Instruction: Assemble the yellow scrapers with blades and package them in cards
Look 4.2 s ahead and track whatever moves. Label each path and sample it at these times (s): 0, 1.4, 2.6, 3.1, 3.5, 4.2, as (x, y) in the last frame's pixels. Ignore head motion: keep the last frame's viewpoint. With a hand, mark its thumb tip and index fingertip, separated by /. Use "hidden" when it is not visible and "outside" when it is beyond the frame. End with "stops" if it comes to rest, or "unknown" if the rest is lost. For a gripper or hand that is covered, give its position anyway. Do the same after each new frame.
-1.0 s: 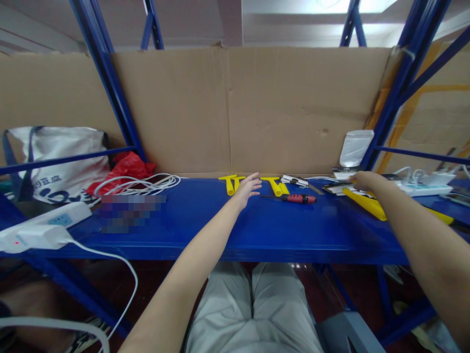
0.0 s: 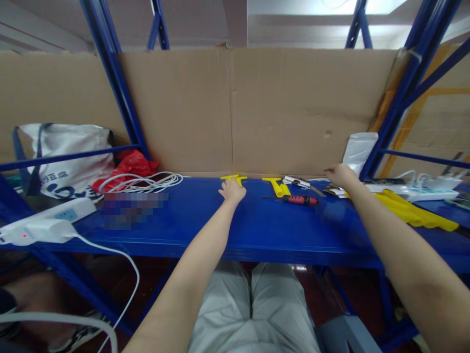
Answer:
yellow scraper handle: (229, 181) (231, 178) (246, 165) (247, 165) (245, 175) (261, 191)
metal scraper blade: (317, 190) (317, 190) (315, 190) hidden hidden (312, 171)
left hand: (242, 188)/(237, 180) (230, 181)/(228, 177) (253, 179)/(241, 175) (252, 181)/(245, 173) (251, 178)/(248, 176) (262, 195)/(264, 190)
right hand: (327, 172)/(323, 171) (311, 187)/(317, 188) (315, 191)/(322, 190) unknown

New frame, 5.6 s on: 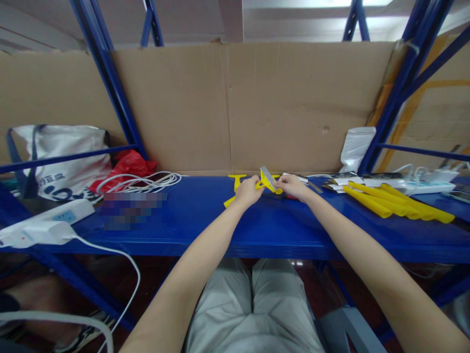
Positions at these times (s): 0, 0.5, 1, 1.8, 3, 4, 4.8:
metal scraper blade: (269, 176) (270, 175) (271, 178) (272, 180) (282, 191) (276, 184) (275, 184)
red and black screwdriver: (292, 197) (292, 197) (292, 197) (292, 197) (292, 197) (292, 197) (314, 197)
left hand: (263, 188)/(260, 184) (264, 188)/(265, 174) (264, 189)/(270, 178) (263, 189)/(270, 180) (271, 193)/(279, 186) (267, 191)/(273, 181) (267, 191)/(272, 182)
right hand: (269, 182)/(280, 186) (272, 182)/(277, 185) (272, 185)/(277, 186) (274, 183)/(277, 186) (278, 181)/(278, 183) (287, 187)/(287, 191) (296, 185)/(293, 187)

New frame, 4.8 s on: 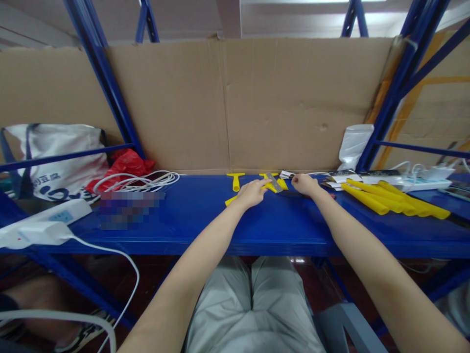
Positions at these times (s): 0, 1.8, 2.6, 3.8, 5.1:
yellow blade clamp plate: (283, 184) (293, 181) (277, 183) stops
right hand: (295, 183)/(291, 185) (291, 176)/(283, 175) (274, 180)/(277, 183) (272, 180)/(278, 180) unknown

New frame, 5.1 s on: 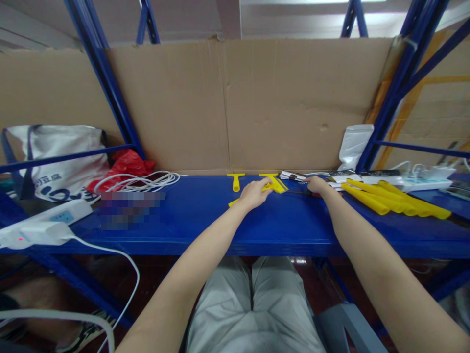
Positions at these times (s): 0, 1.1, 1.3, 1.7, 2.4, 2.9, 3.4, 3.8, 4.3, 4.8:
left hand: (270, 191)/(271, 184) (272, 193)/(275, 188) (271, 193)/(274, 188) (273, 195)/(275, 191) (273, 195)/(276, 191) (273, 195)/(276, 192) (275, 195)/(278, 192) (272, 192)/(274, 188) (268, 191)/(269, 180) (263, 193)/(269, 182)

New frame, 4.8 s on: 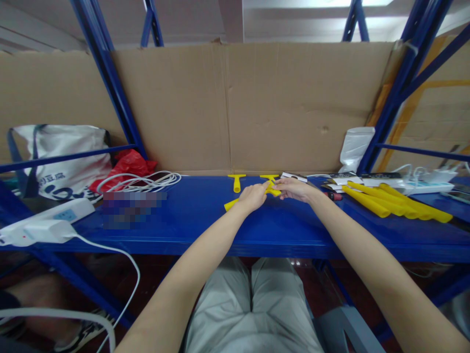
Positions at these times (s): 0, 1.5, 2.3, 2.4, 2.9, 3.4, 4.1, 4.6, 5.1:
yellow blade clamp plate: (272, 189) (259, 181) (260, 180) (260, 180) (260, 179) (260, 179) (263, 178) stops
left hand: (263, 194)/(269, 183) (261, 191)/(259, 187) (262, 190)/(260, 187) (262, 190)/(260, 187) (262, 188)/(260, 185) (263, 188)/(262, 185) (267, 190)/(265, 188) (267, 188)/(266, 186) (267, 187)/(267, 184)
right hand: (270, 188)/(271, 187) (308, 187)/(301, 187) (298, 187)/(299, 188) (297, 188)/(298, 188) (298, 188)/(297, 186) (279, 182)/(281, 179) (271, 187)/(274, 181) (270, 184)/(272, 178) (269, 183)/(273, 177)

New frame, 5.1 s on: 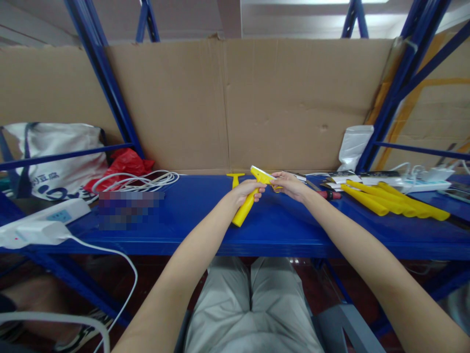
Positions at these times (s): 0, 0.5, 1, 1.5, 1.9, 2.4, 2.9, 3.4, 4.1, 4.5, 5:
yellow blade clamp plate: (262, 176) (261, 176) (254, 178) stops
red and black screwdriver: (323, 194) (323, 194) (319, 194) (299, 191) (292, 177) (299, 165) (297, 163) (296, 164) (294, 165) stops
left hand: (266, 187)/(266, 183) (264, 186)/(262, 182) (258, 185)/(256, 183) stops
right hand: (268, 182)/(272, 176) (282, 179)/(281, 172) (328, 200)/(322, 199) (302, 195)/(302, 192) (294, 172)/(300, 171) (311, 150)/(313, 155) (312, 148)/(307, 153) (311, 148)/(307, 152) (305, 153)/(307, 147) (305, 153)/(302, 156) (306, 151)/(308, 160)

